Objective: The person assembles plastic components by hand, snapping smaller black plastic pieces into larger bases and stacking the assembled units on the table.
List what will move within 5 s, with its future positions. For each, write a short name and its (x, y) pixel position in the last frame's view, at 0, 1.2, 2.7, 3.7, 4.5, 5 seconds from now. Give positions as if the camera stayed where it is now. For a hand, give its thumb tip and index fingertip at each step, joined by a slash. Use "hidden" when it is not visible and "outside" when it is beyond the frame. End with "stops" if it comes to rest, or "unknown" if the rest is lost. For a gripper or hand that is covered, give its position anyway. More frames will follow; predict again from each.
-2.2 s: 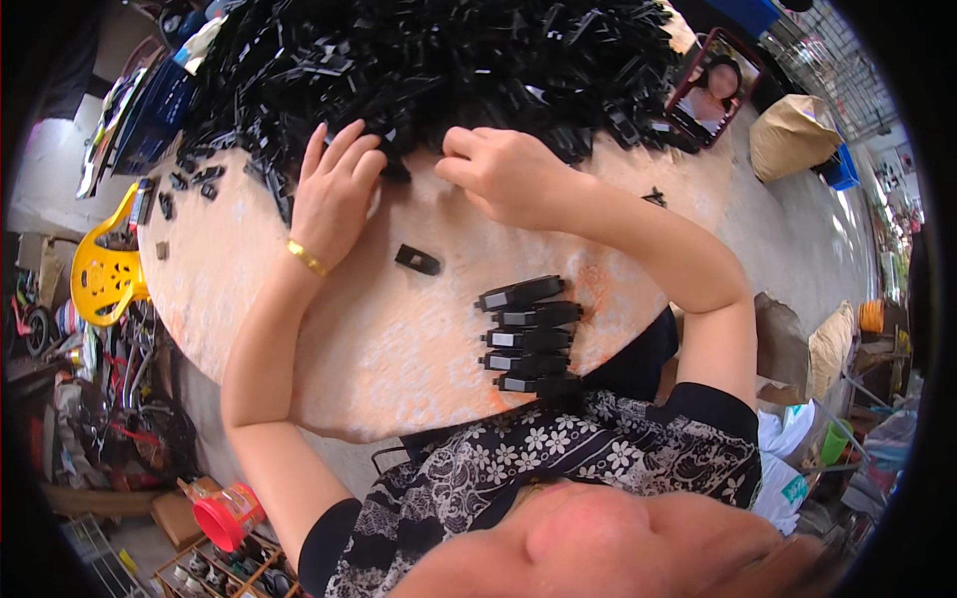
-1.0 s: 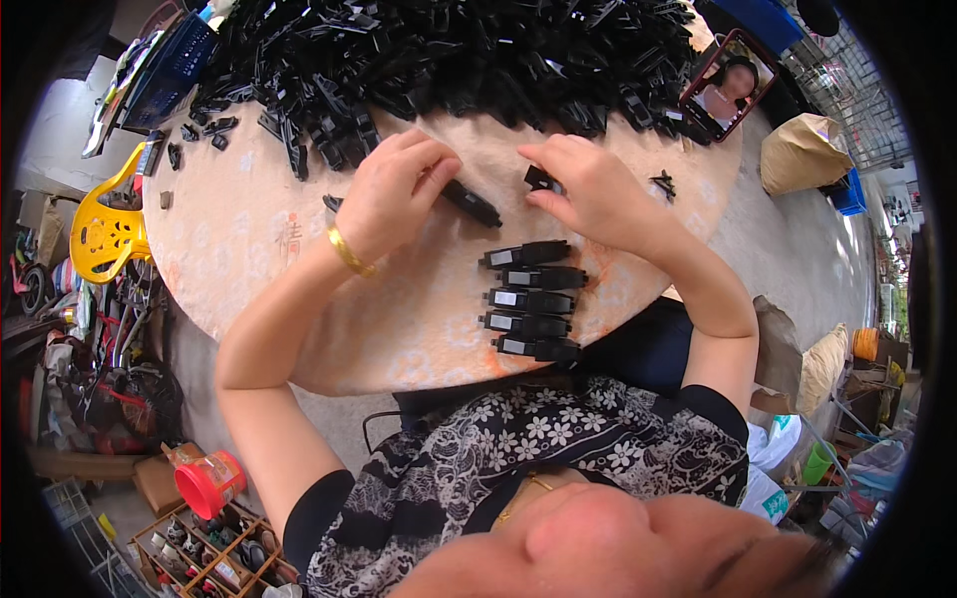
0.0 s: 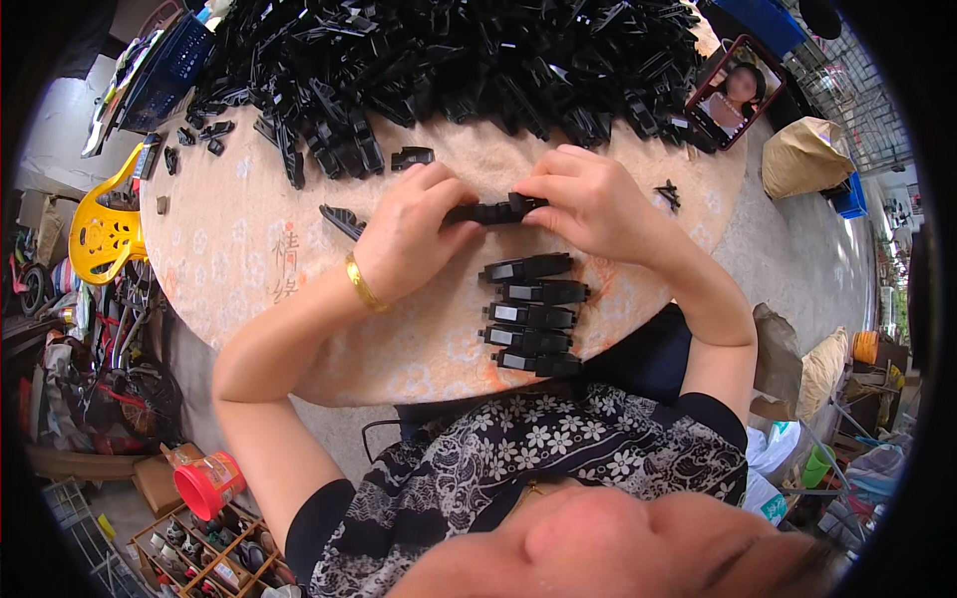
black plastic base: (481, 214) (528, 305) stops
black plastic base: hidden (431, 208) (499, 218) (522, 269) stops
small black plastic piece: hidden (565, 78) (512, 212) hidden hidden hidden
left hand: (469, 223)/(473, 195) (413, 218)/(420, 194) (479, 223)/(473, 206) (403, 121)/(357, 75) (480, 220)/(470, 127) (453, 165)/(437, 103)
right hand: (536, 219)/(526, 192) (570, 119)/(558, 102) (522, 221)/(513, 200) (510, 247)/(498, 224) (498, 162)/(482, 139) (550, 206)/(533, 180)

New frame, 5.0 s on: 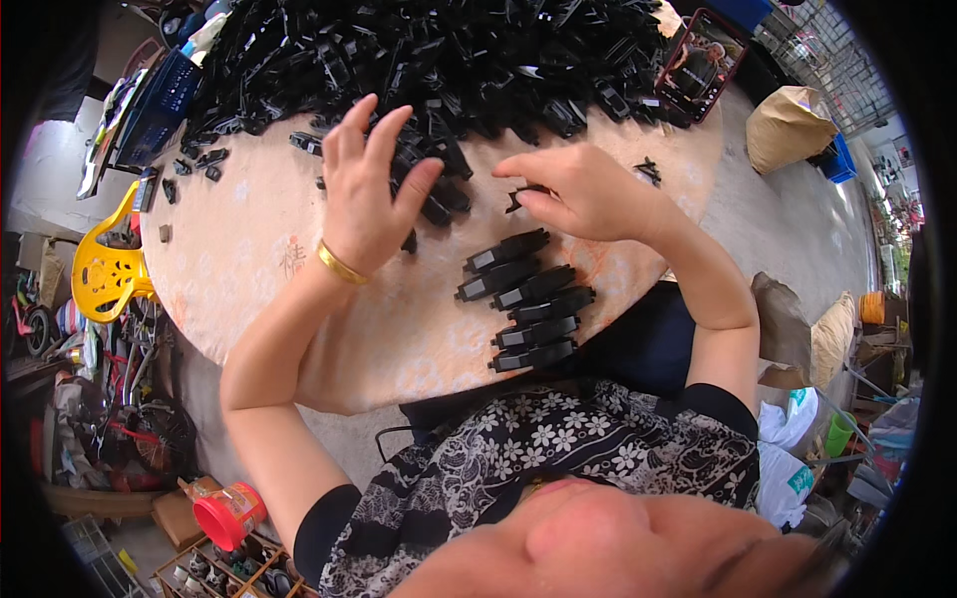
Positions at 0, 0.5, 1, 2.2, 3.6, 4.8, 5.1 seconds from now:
black plastic base: (444, 191) (444, 187) (478, 212) (486, 231) (509, 289) stops
small black plastic piece: (525, 196) (521, 197) (519, 187) (507, 226) hidden hidden hidden
small black plastic piece: hidden hidden hidden hidden (535, 188) (529, 204) (514, 218)
left hand: (430, 169)/(408, 113) (411, 219)/(437, 195) (437, 212)/(453, 181) (479, 241)/(470, 222) (466, 230)/(464, 206) (474, 228)/(472, 210) (484, 237)/(475, 219)
right hand: (527, 197)/(507, 175) (523, 214)/(514, 188) (521, 207)/(513, 178) (521, 232)/(512, 212) (540, 192)/(527, 170) (545, 214)/(539, 193) (524, 234)/(519, 213)

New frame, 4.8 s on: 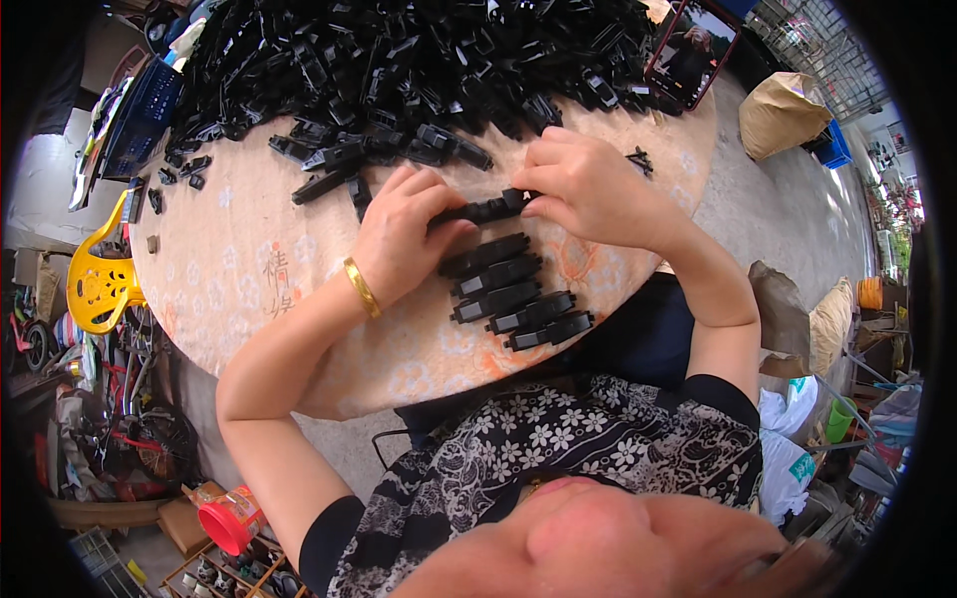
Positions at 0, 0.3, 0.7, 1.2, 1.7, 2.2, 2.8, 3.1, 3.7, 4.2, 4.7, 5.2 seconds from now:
black plastic base: (476, 212) (478, 221) (492, 247) (499, 266) stops
black plastic base: hidden hidden hidden (392, 147) (454, 198) (478, 210) (467, 210) (473, 222) (495, 261) stops
black plastic base: hidden hidden hidden hidden hidden hidden hidden hidden (382, 204) (453, 189) (460, 204) (449, 225)
small black plastic piece: (516, 199) (500, 214) hidden hidden hidden hidden hidden hidden hidden hidden hidden hidden
small black plastic piece: hidden hidden hidden hidden (484, 170) (510, 168) (505, 198) (491, 211) hidden hidden hidden hidden
small black plastic piece: hidden hidden hidden hidden hidden hidden hidden hidden hidden hidden (519, 173) (504, 235)
left hand: (459, 225)/(456, 207) (470, 234)/(460, 216) (443, 176)/(451, 124) (412, 141)/(403, 119) (452, 208)/(457, 173) (462, 219)/(458, 193) (451, 226)/(446, 204) (459, 229)/(458, 207) (366, 214)/(378, 182) (436, 200)/(432, 178) (444, 221)/(443, 194) (434, 214)/(458, 187)
right hand: (533, 209)/(526, 187) (511, 230)/(505, 209) (521, 256)/(519, 231) (453, 245)/(425, 205) (490, 179)/(480, 157) (524, 184)/(535, 158) (520, 211)/(512, 188) (502, 221)/(498, 202) (496, 166)/(491, 143) (486, 150)/(484, 143) (514, 183)/(510, 157) (518, 246)/(504, 222)

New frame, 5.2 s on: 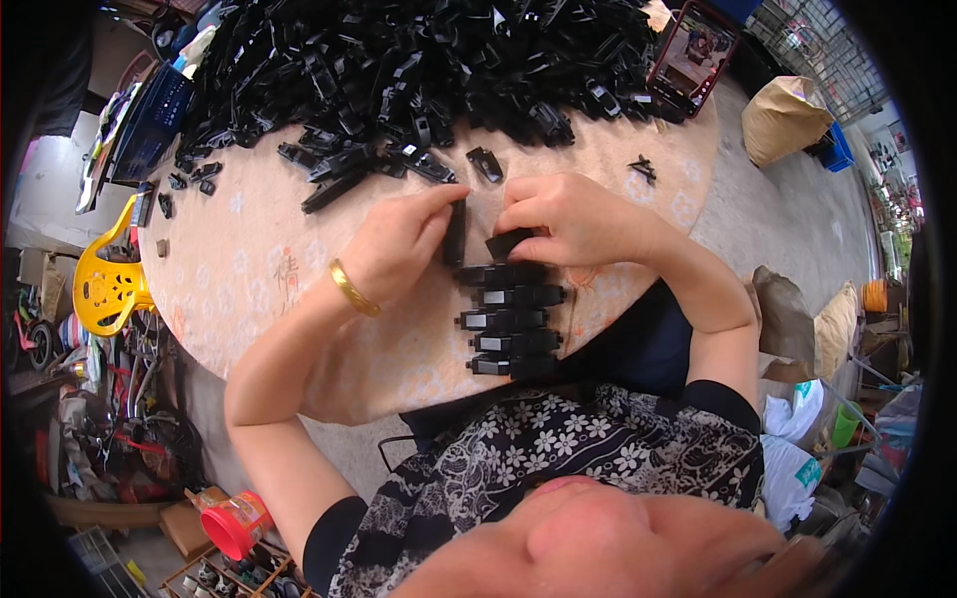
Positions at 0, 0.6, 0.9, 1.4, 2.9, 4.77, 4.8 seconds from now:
black plastic base: (455, 232) (469, 219) (477, 227) (495, 267) stops
black plastic base: hidden (421, 164) (421, 164) (422, 166) (455, 207) (468, 280) (468, 280)
small black plastic piece: (508, 242) (508, 209) (498, 220) hidden hidden hidden hidden
small black plastic piece: (484, 164) (484, 164) (484, 164) (478, 153) (493, 193) hidden hidden
left hand: (440, 222)/(463, 195) (457, 233)/(452, 212) (466, 239)/(456, 221) (408, 177)/(417, 149) (444, 221)/(435, 202) (452, 224)/(453, 212) (456, 230)/(458, 216)
right hand: (522, 252)/(509, 229) (520, 222)/(509, 199) (514, 225)/(507, 204) (498, 203)/(490, 170) (504, 210)/(497, 184) (600, 124)/(595, 106) (601, 125)/(597, 106)

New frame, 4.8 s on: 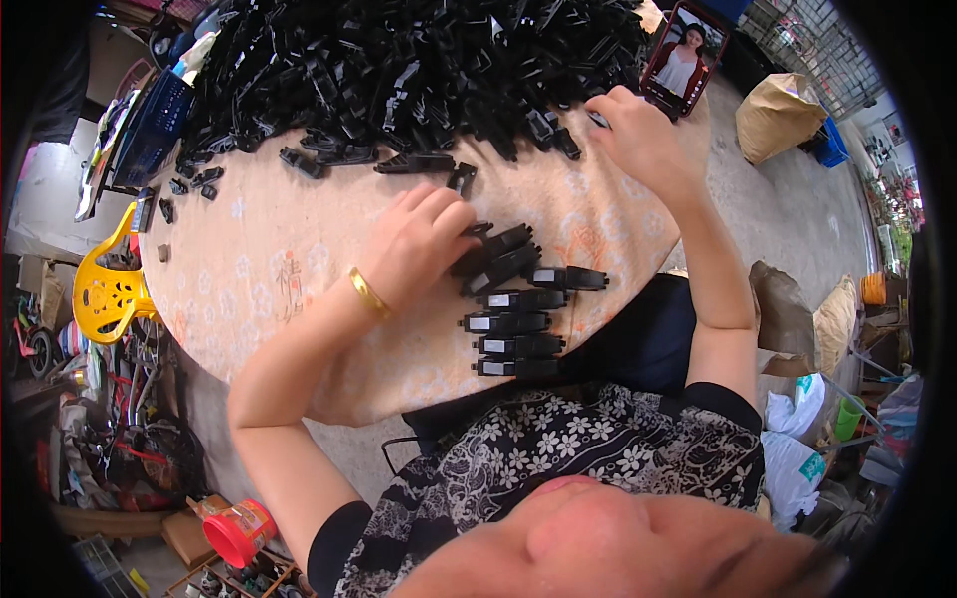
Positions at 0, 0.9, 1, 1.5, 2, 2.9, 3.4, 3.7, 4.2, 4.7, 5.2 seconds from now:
black plastic base: (474, 230) (431, 207) (445, 222) (471, 223) (480, 225) (482, 223) (502, 256) stops
black plastic base: (414, 164) (414, 164) (414, 164) (414, 164) (414, 164) (414, 164) (421, 162) (424, 160) (435, 172) (444, 196) (453, 208)
small black plastic piece: (598, 118) (519, 204) (515, 229) (497, 217) (504, 218) (514, 210) hidden hidden hidden hidden hidden
small black plastic piece: hidden hidden hidden (459, 176) (459, 176) (459, 176) (459, 176) (449, 180) (502, 178) (486, 204) (501, 212)
left hand: (458, 231)/(461, 217) (439, 208)/(438, 185) (436, 204)/(440, 183) (464, 230)/(462, 210) (465, 238)/(458, 218) (470, 239)/(464, 220) (445, 217)/(436, 197) (407, 178)/(404, 155) (426, 190)/(423, 170) (441, 210)/(440, 187) (414, 196)/(447, 165)
right hand: (598, 127)/(593, 108) (520, 224)/(511, 197) (520, 243)/(512, 217) (515, 225)/(499, 201) (524, 218)/(516, 202) (528, 225)/(530, 205) (487, 205)/(489, 178) (456, 197)/(468, 172) (508, 190)/(497, 165) (493, 218)/(486, 193) (504, 228)/(501, 203)

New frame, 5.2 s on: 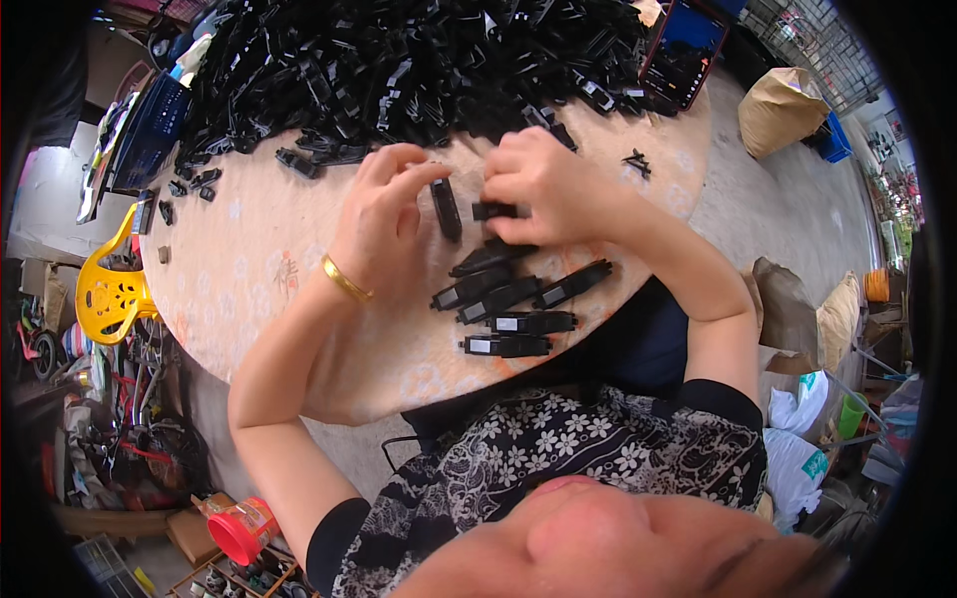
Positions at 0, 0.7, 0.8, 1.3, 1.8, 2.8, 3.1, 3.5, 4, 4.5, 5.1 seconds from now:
black plastic base: (446, 208) (450, 210) (452, 209) (448, 211) (472, 227) (488, 252) stops
black plastic base: hidden hidden hidden hidden hidden (430, 187) (428, 188) (468, 200) (471, 203) (486, 236) (488, 239)
black plastic base: hidden hidden hidden hidden hidden hidden hidden (352, 199) (352, 199) (367, 188) (456, 200)
small black plastic piece: (495, 211) (483, 188) (487, 175) (486, 201) hidden hidden hidden hidden hidden hidden hidden
left hand: (407, 196)/(440, 164) (438, 224)/(452, 214) (445, 227)/(455, 217) (429, 223)/(426, 207) (453, 235)/(450, 217) (428, 199)/(430, 182) (425, 209)/(424, 170) (443, 214)/(440, 195) (458, 218)/(452, 203) (387, 206)/(367, 175) (442, 207)/(448, 184)
right hand: (498, 227)/(495, 201) (499, 201)/(489, 180) (498, 192)/(493, 173) (499, 216)/(491, 194) (486, 203)/(488, 188) (523, 195)/(508, 176) (528, 199)/(520, 176) (525, 190)/(515, 166) (515, 205)/(506, 186) (511, 244)/(508, 222) (529, 136)/(528, 107)

